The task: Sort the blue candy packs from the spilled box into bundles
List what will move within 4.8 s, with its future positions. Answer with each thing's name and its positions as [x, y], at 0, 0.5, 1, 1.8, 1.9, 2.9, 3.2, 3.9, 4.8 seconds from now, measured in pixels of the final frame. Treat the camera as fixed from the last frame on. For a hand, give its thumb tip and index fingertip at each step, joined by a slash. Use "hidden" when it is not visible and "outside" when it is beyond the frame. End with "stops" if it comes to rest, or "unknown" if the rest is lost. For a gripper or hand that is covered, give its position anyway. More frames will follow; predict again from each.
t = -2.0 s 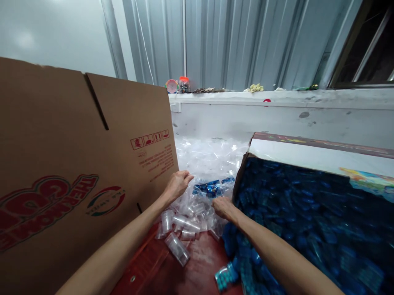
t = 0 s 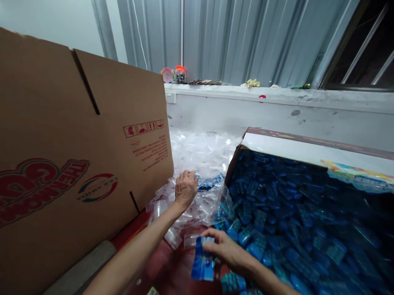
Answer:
stack of blue wrapper sleeves: [203, 259] [197, 277] [192, 293] outside outside outside outside outside outside
left hand: [198, 182]/[197, 178] [203, 187]/[205, 187] [210, 187]/[209, 182] outside outside outside outside outside outside

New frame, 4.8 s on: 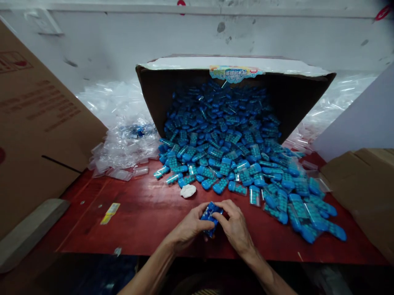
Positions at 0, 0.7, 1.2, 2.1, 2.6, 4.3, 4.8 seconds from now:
stack of blue wrapper sleeves: [211, 217] [211, 221] [210, 228] [210, 224] [208, 226] hidden [210, 206]
small bunch of blue wrapper sleeves: hidden hidden hidden hidden hidden [143, 174] [148, 166]
left hand: [215, 227]/[218, 208] [215, 233]/[221, 215] [211, 213]/[219, 217] [208, 214]/[217, 217] [206, 208]/[218, 217] [144, 171]/[144, 169] [194, 191]/[202, 192]
right hand: [216, 213]/[213, 207] [216, 217]/[217, 213] [217, 220]/[215, 218] [220, 219]/[217, 223] [217, 218]/[209, 210] unknown

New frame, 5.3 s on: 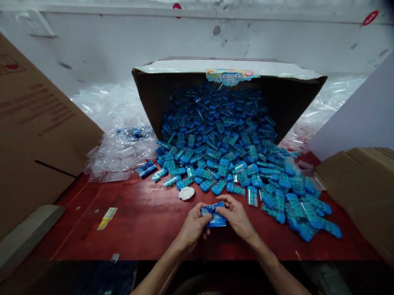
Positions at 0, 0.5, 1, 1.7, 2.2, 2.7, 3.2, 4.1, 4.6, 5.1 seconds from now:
stack of blue wrapper sleeves: [214, 216] [214, 213] [213, 210] [220, 214] [218, 201] [217, 183] [219, 194] [223, 202] [219, 200] [216, 202]
left hand: [215, 215]/[211, 213] [211, 208]/[211, 213] [213, 205]/[212, 211] [217, 200]/[214, 207] [216, 194]/[213, 198] [213, 177]/[213, 178] [214, 196]/[211, 187] [185, 197]/[187, 194] [212, 207]/[208, 197] [203, 205]/[203, 201]
right hand: [217, 209]/[215, 200] [219, 207]/[214, 204] [218, 207]/[212, 205] [223, 202]/[219, 202] [222, 194]/[220, 193] [221, 177]/[220, 176] [222, 195]/[223, 183] [198, 198]/[194, 196] [224, 206]/[223, 209] [224, 200]/[217, 196]

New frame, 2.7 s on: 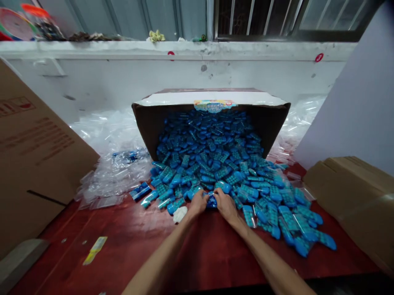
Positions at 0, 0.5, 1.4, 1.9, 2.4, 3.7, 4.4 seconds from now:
stack of blue wrapper sleeves: [211, 200] [213, 212] [217, 220] [213, 218] [210, 220] [214, 208] [214, 208]
left hand: [208, 194]/[207, 195] [209, 214]/[206, 204] [179, 217]/[182, 215] [207, 225]/[202, 216] [197, 224]/[198, 221] [213, 217]/[211, 219] [216, 219]/[213, 222]
right hand: [215, 193]/[214, 193] [217, 212]/[217, 200] [192, 217]/[189, 216] [219, 225]/[218, 228] [218, 218]/[212, 214] [219, 217]/[218, 216] [215, 220]/[214, 226]

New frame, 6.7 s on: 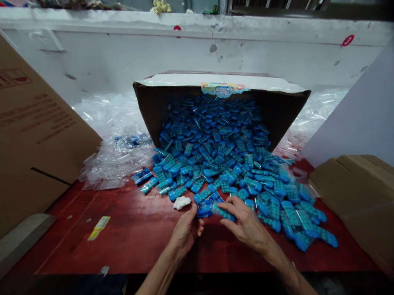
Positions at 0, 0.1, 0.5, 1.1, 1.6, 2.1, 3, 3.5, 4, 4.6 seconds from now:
blue wrapper sleeve: [204, 210] [204, 211] [205, 210] [206, 212] [206, 212] [207, 212] [207, 211] [211, 215] [210, 219] [210, 222]
blue candy pack: [223, 212] [223, 213] [222, 212] [221, 211] [221, 212] [220, 213] [211, 214] [213, 218] [212, 222] [211, 224]
left hand: [197, 205]/[200, 214] [197, 204]/[200, 213] [197, 204]/[200, 212] [198, 206]/[201, 215] [199, 206]/[201, 214] [200, 207]/[203, 215] [209, 212]/[215, 208] [213, 219]/[220, 211] [214, 220]/[220, 215] [213, 225]/[220, 219]
right hand: [224, 219]/[216, 206] [224, 220]/[216, 207] [225, 220]/[217, 208] [226, 220]/[218, 211] [226, 221]/[219, 211] [227, 223]/[219, 212] [222, 223]/[220, 197] [223, 226]/[217, 202] [218, 237]/[215, 203] [218, 236]/[212, 209]

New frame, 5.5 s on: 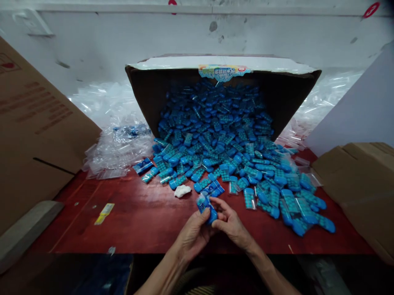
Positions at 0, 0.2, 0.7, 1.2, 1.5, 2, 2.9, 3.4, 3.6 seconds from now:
crumpled white cloth: [182, 191] [182, 191] [182, 191] [182, 191] [178, 192] [181, 197] [170, 189] stops
blue wrapper sleeve: [207, 209] [208, 209] [191, 210] [76, 255] [111, 203] [120, 190] stops
blue candy pack: [207, 210] [208, 210] [192, 211] [77, 255] [111, 203] [120, 190] stops
left hand: [209, 209]/[217, 210] [211, 212]/[218, 207] [192, 214]/[199, 213] [98, 249]/[97, 247] [117, 205]/[109, 203] [179, 199]/[180, 192] [203, 203]/[198, 199] [207, 195]/[207, 200] [208, 197]/[207, 204]
right hand: [211, 224]/[210, 199] [213, 223]/[212, 199] [210, 230]/[206, 204] [194, 205]/[189, 196] [184, 197]/[181, 193] [188, 196]/[184, 195] [216, 194]/[214, 197] [215, 194]/[214, 186] [216, 188]/[213, 192]

